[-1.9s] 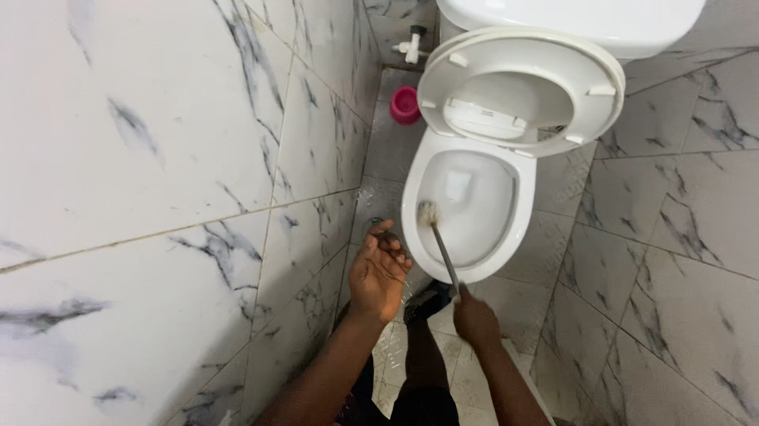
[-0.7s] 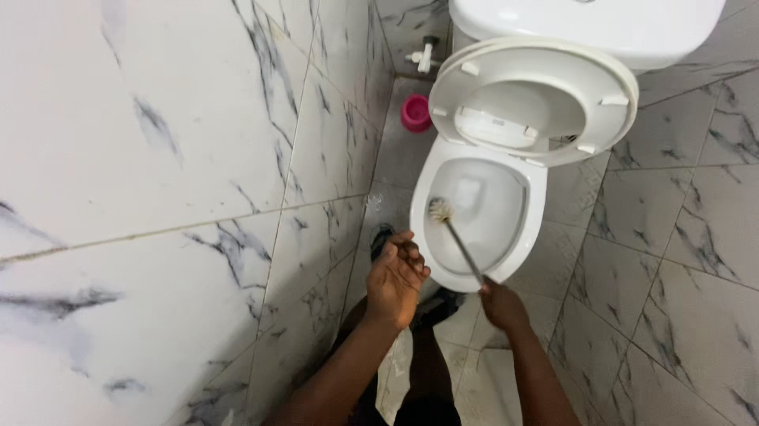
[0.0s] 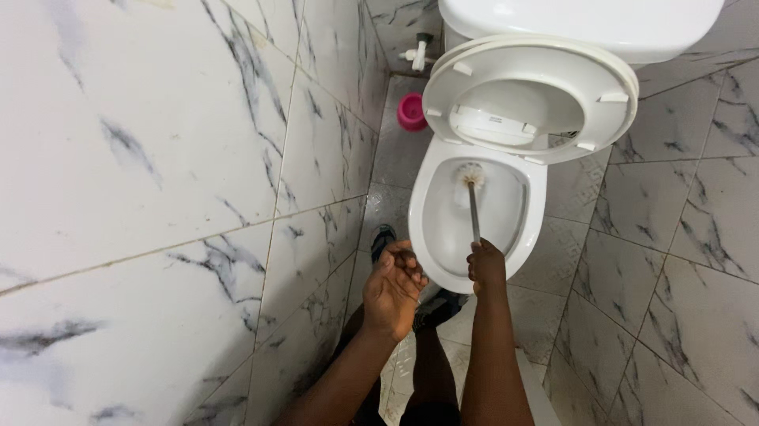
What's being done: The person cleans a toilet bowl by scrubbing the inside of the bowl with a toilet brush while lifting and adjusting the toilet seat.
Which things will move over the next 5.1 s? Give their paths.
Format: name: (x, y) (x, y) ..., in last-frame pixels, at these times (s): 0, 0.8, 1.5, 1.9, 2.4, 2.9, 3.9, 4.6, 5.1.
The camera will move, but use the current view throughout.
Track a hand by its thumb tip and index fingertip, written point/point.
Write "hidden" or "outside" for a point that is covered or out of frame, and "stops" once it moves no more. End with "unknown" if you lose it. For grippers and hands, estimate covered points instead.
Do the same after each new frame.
toilet brush with grey handle: (474, 211) (502, 200) (469, 210) (478, 207) (471, 200) (479, 207) (476, 194) (453, 226) (459, 262)
left hand: (389, 257)/(407, 246) (379, 252)/(398, 240) (354, 253)/(371, 240) (358, 250)/(374, 238) (356, 250)/(374, 238) (363, 252)/(381, 241) (354, 245)/(370, 233) (369, 248)/(388, 237) (380, 250)/(399, 241)
right hand: (471, 242)/(475, 236) (506, 236)/(497, 232) (477, 226)/(475, 226) (500, 240)/(490, 235) (489, 211)/(482, 212) (492, 236)/(486, 233) (491, 213)/(493, 214) (463, 271)/(468, 254) (468, 303)/(474, 288)

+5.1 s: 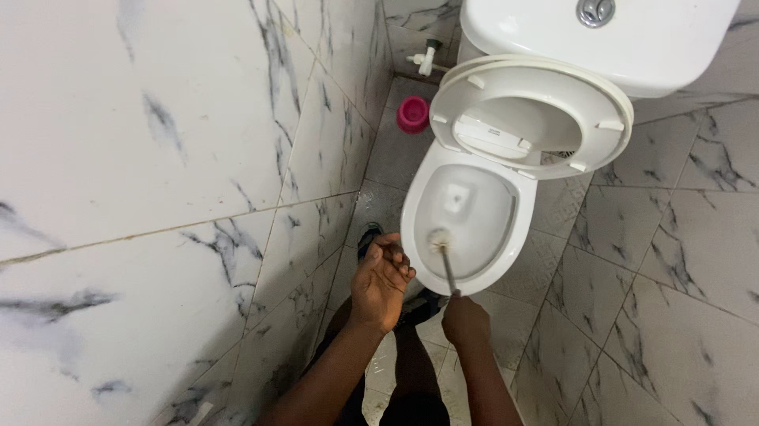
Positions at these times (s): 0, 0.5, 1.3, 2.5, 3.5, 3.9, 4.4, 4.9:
toilet brush with grey handle: (448, 267) (460, 249) (441, 229) (447, 225) (452, 220) (452, 217) (446, 213) (452, 208)
left hand: (376, 247)/(395, 239) (380, 249)/(399, 239) (390, 253)/(408, 243) (394, 259)/(412, 250) (356, 247)/(379, 237) (340, 244)/(364, 229) (331, 254)/(357, 235) (335, 252)/(361, 234)
right hand: (454, 308)/(460, 294) (469, 286)/(474, 275) (448, 282)/(450, 270) (461, 267)/(466, 248) (462, 277)/(470, 249) (464, 273)/(465, 244) (472, 266)/(466, 233) (478, 263)/(473, 232)

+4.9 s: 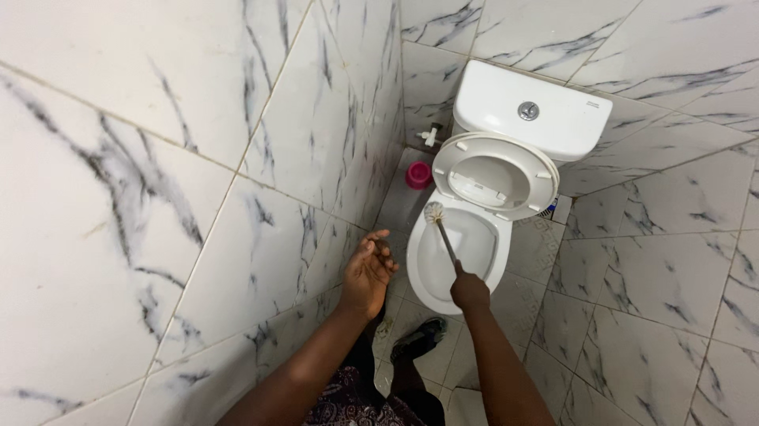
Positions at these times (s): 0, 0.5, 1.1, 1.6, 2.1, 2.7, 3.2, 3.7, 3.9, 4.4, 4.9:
toilet brush with grey handle: (446, 239) (445, 239) (457, 236) (449, 236) (446, 240) (451, 234) (500, 271) (510, 273) (511, 289) (515, 281) (497, 290)
left hand: (372, 242)/(387, 235) (376, 242)/(389, 236) (373, 242)/(387, 235) (372, 240)/(386, 234) (363, 240)/(379, 231) (372, 244)/(386, 235) (381, 245)/(396, 238) (402, 253)/(415, 247) (410, 254)/(423, 249) (421, 264)/(433, 259) (431, 272)/(443, 267)
right hand: (466, 281)/(462, 259) (470, 282)/(465, 259) (471, 279)/(463, 256) (468, 275)/(465, 270) (466, 280)/(461, 258) (464, 279)/(460, 258) (495, 312)/(503, 295) (507, 315)/(515, 304) (507, 325)/(514, 316) (510, 322)/(517, 310) (494, 326)/(502, 314)

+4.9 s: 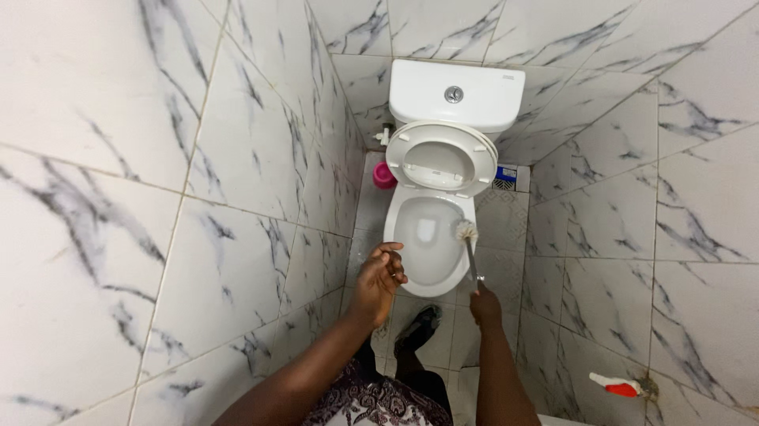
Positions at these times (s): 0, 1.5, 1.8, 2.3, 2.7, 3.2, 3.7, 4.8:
toilet brush with grey handle: (472, 259) (451, 250) (450, 249) (461, 239) (450, 231) (431, 230) (409, 230) (426, 231)
left hand: (384, 254)/(397, 246) (419, 156)/(409, 141) (433, 149)/(415, 131) (422, 160)/(403, 143) (397, 191)/(383, 180) (418, 156)/(404, 144) (418, 141)/(404, 132) (400, 171)/(400, 180)
right hand: (475, 293)/(482, 280) (446, 287)/(446, 290) (449, 285)/(448, 286) (460, 273)/(457, 264) (442, 262)/(449, 254) (426, 263)/(434, 254) (408, 266)/(416, 254) (420, 263)/(432, 252)

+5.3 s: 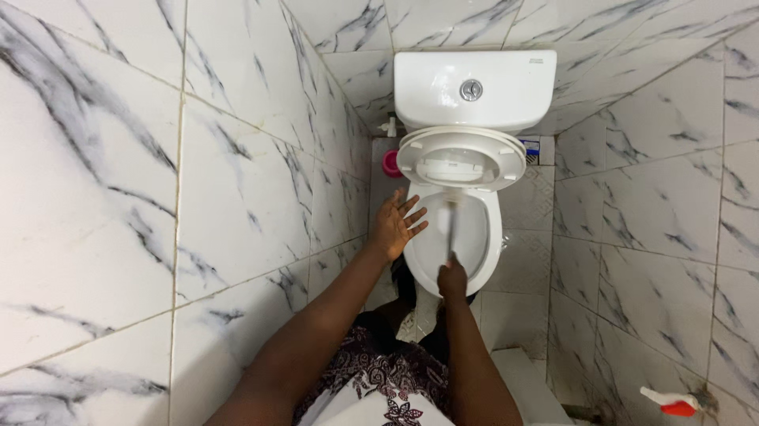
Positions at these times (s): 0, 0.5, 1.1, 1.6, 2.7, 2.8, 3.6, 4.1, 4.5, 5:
toilet brush with grey handle: (452, 230) (452, 230) (452, 228) (438, 231) (435, 240) (434, 243) (435, 248) (431, 255) (434, 265) (446, 288)
left hand: (395, 195)/(401, 192) (395, 195)/(398, 193) (390, 197)/(392, 191) (384, 204)/(385, 200) (356, 265)/(360, 251) (356, 264)/(361, 252) (352, 263)/(357, 250) (358, 267)/(362, 253) (355, 267)/(359, 253) (357, 269)/(366, 254)
right hand: (446, 268)/(454, 254) (451, 268)/(460, 252) (446, 268)/(455, 254) (439, 267)/(446, 249) (459, 272)/(455, 251) (457, 273)/(453, 251) (461, 281)/(453, 258) (461, 286)/(453, 264) (461, 292)/(451, 268) (473, 328)/(469, 303)

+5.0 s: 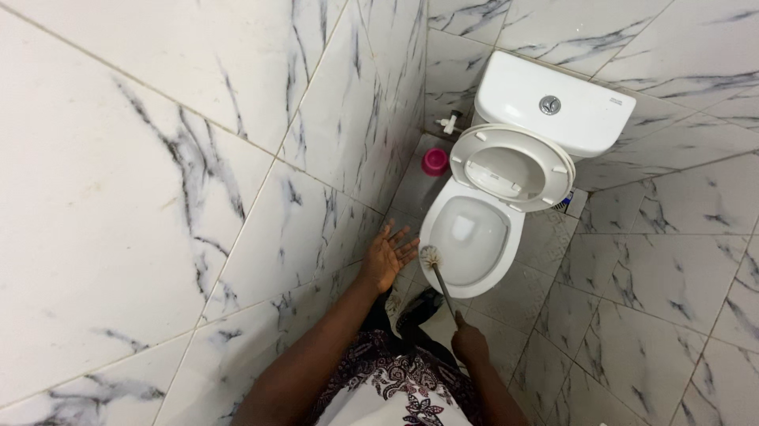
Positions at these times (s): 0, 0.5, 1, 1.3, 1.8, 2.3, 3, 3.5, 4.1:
toilet brush with grey handle: (444, 288) (438, 285) (439, 259) (438, 270) (437, 255) (440, 244) (443, 260) (439, 264) (442, 248)
left hand: (387, 227)/(392, 222) (387, 225)/(393, 220) (385, 227)/(392, 221) (387, 228)/(397, 222) (392, 232)/(403, 229) (402, 238)/(413, 234) (404, 239)/(417, 236) (408, 243)/(421, 240) (416, 243)/(432, 241)
right hand: (456, 332)/(459, 308) (449, 329)/(452, 306) (446, 303)/(450, 279) (444, 309)/(448, 288) (435, 294)/(445, 276) (438, 284)/(446, 268) (440, 280)/(449, 273) (429, 289)/(439, 283) (432, 287)/(438, 278)

